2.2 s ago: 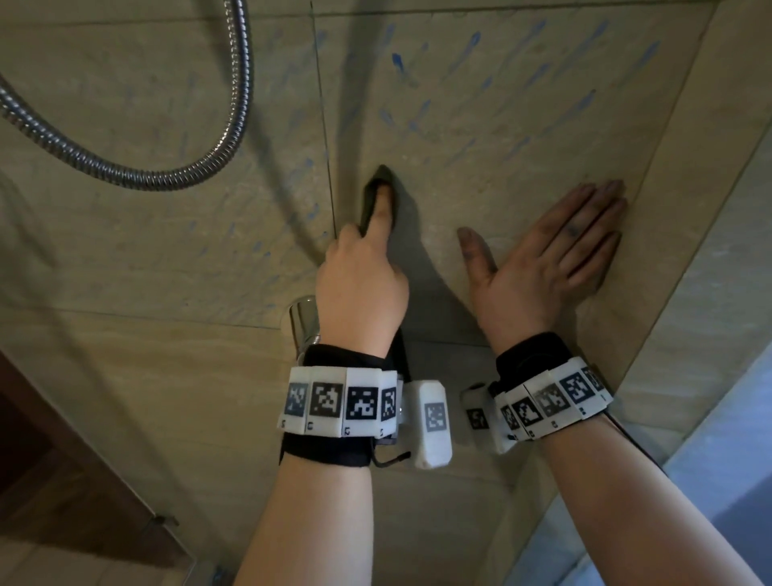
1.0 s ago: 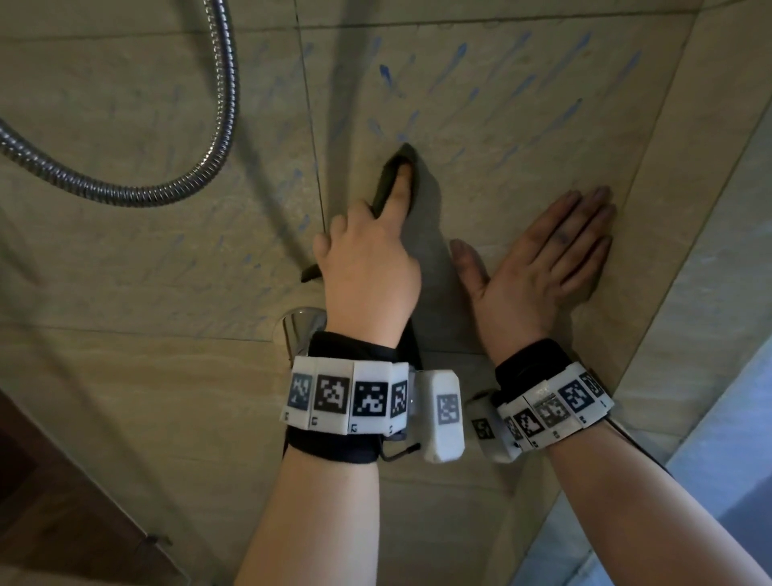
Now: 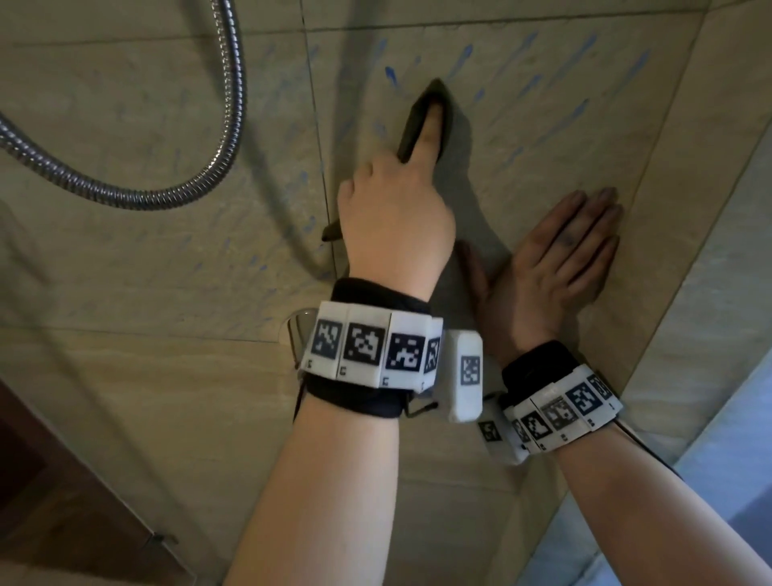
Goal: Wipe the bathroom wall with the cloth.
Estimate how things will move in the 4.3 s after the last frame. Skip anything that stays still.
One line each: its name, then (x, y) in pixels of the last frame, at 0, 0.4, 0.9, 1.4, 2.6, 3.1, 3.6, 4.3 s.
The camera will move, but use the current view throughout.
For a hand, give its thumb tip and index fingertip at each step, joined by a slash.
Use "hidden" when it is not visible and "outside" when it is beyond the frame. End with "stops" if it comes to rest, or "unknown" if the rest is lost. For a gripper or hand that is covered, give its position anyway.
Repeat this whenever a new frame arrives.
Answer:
dark green cloth: (417, 118) (405, 148) (339, 190) (334, 190) (340, 138) (314, 86) (302, 64) (338, 108)
left hand: (419, 189)/(427, 91) (425, 215)/(414, 118) (390, 239)/(341, 169) (387, 242)/(339, 166) (365, 207)/(348, 114) (347, 165)/(316, 59) (340, 142)/(304, 37) (358, 178)/(345, 77)

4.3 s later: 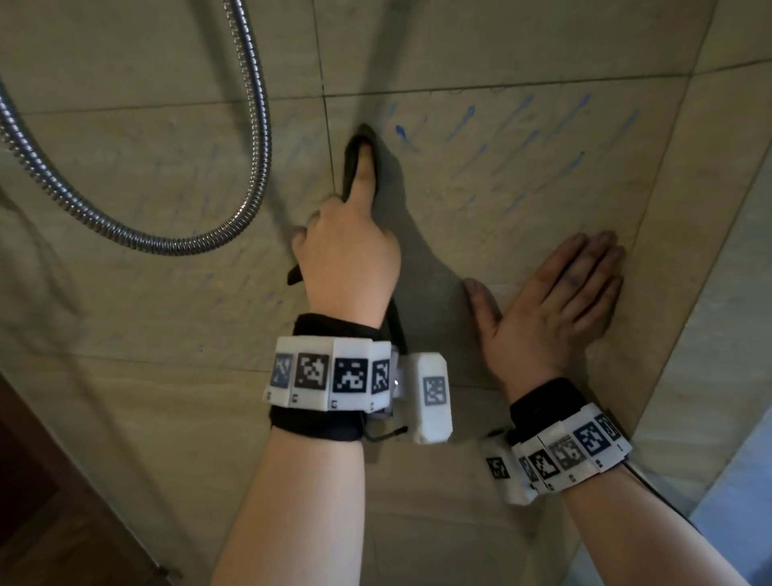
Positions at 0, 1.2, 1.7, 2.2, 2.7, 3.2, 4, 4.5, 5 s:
dark green cloth: (352, 160) (367, 197) (364, 185) (374, 186) (414, 159) (335, 163) (434, 128) (350, 159) (393, 165)
left hand: (370, 221)/(359, 133) (420, 233)/(360, 174) (399, 232)/(360, 158) (405, 241)/(380, 160) (415, 222)/(422, 133) (370, 229)/(337, 147) (434, 191)/(445, 100) (391, 219)/(349, 134) (399, 227)/(395, 138)

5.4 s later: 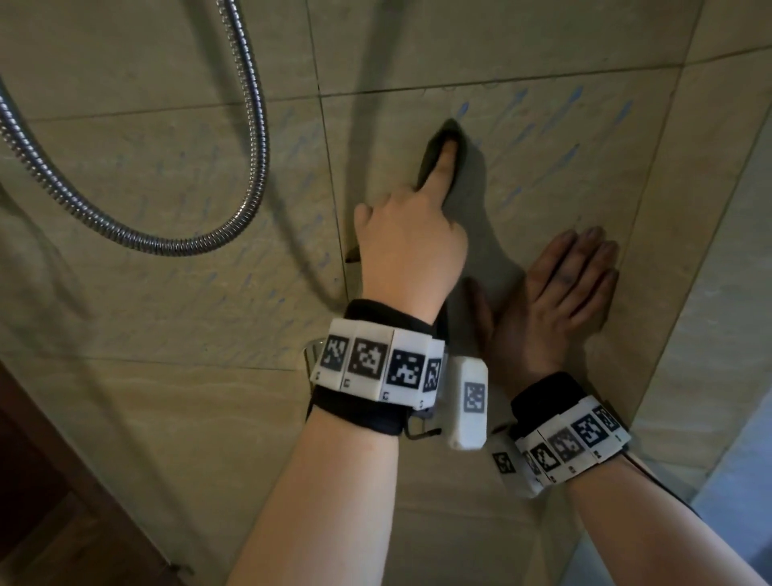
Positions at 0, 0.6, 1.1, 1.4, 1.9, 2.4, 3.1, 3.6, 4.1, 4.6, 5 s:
dark green cloth: (433, 152) (433, 182) (424, 120) (385, 123) (448, 128) (467, 133) (440, 167) (420, 156) (432, 212) (374, 214) (378, 237)
left hand: (435, 219)/(445, 131) (435, 248)/(442, 163) (438, 186)/(432, 97) (397, 182)/(396, 95) (446, 187)/(462, 101) (456, 190)/(482, 110) (428, 213)/(455, 141) (415, 205)/(435, 131) (434, 259)/(442, 189) (384, 257)/(380, 193) (428, 276)/(376, 223)

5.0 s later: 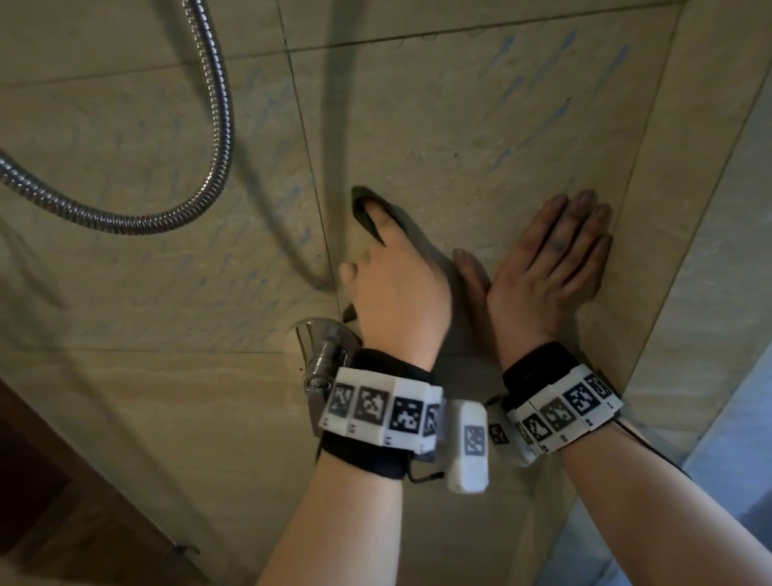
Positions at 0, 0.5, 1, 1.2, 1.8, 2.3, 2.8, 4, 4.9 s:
dark green cloth: (361, 209) (456, 176) (438, 183) (446, 204) (423, 324) (412, 363) (393, 359) (479, 338) (478, 189)
left hand: (414, 248)/(357, 194) (452, 231)/(467, 151) (435, 235)/(449, 157) (443, 244)/(463, 178) (408, 244)/(431, 240) (411, 288)/(430, 289) (359, 282)/(377, 282) (384, 268)/(410, 253) (413, 146)/(390, 81)
right hand: (464, 237)/(564, 208) (515, 219)/(565, 203) (463, 239)/(564, 205) (464, 241)/(564, 207) (486, 259)/(552, 212) (430, 324)/(411, 259) (413, 341)/(407, 334) (496, 268)/(503, 185) (475, 253)/(466, 189)

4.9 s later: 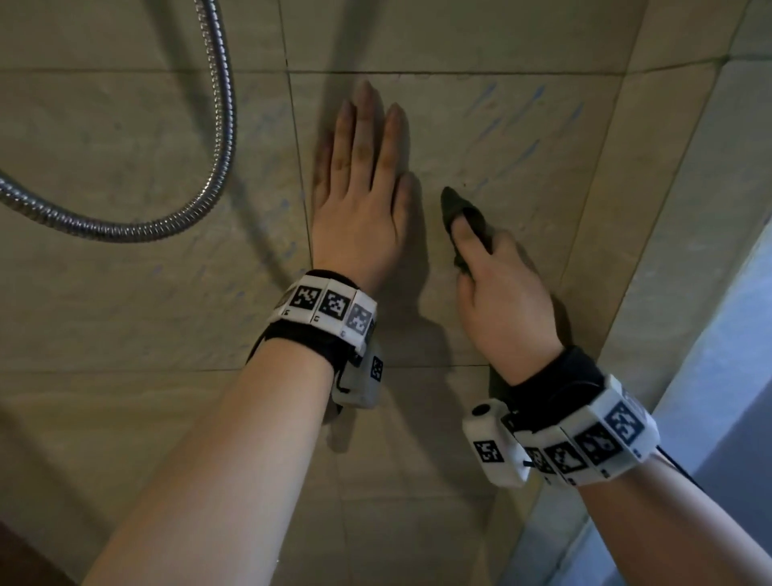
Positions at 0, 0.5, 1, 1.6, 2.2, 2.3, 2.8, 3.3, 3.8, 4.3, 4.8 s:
dark green cloth: (460, 213) (463, 223) (454, 243) (518, 264) (493, 285) (471, 265) (486, 213) (495, 210) (526, 215) (576, 196) (534, 195)
right hand: (457, 271)/(448, 212) (448, 280)/(455, 223) (435, 300)/(445, 243) (463, 308)/(516, 254) (446, 327)/(490, 273) (435, 316)/(463, 259) (439, 277)/(478, 204) (459, 270)/(485, 204) (467, 268)/(520, 202) (502, 244)/(570, 184) (472, 247)/(527, 181)

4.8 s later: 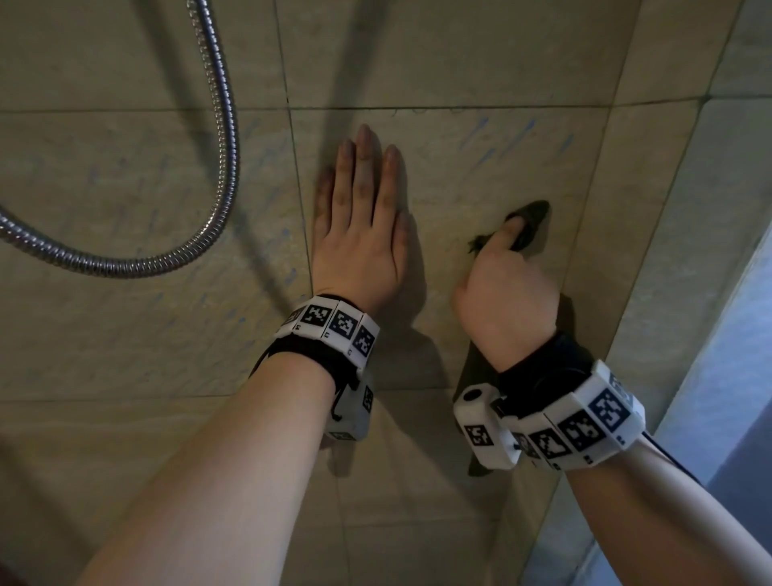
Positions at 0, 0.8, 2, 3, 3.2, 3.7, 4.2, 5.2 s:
dark green cloth: (530, 220) (539, 205) (459, 209) (495, 172) (481, 136) (503, 168) (536, 137) (489, 346)
left hand: (399, 206)/(380, 147) (401, 206)/(381, 147) (401, 207)/(380, 149) (399, 206)/(379, 149) (400, 207)/(379, 150) (401, 214)/(381, 156) (400, 217)/(381, 161) (405, 254)/(379, 202)
right hand: (470, 270)/(522, 206) (473, 256)/(533, 192) (431, 268)/(452, 199) (457, 239)/(486, 165) (455, 209)/(476, 133) (451, 233)/(494, 157) (483, 209)/(526, 129) (458, 396)/(486, 336)

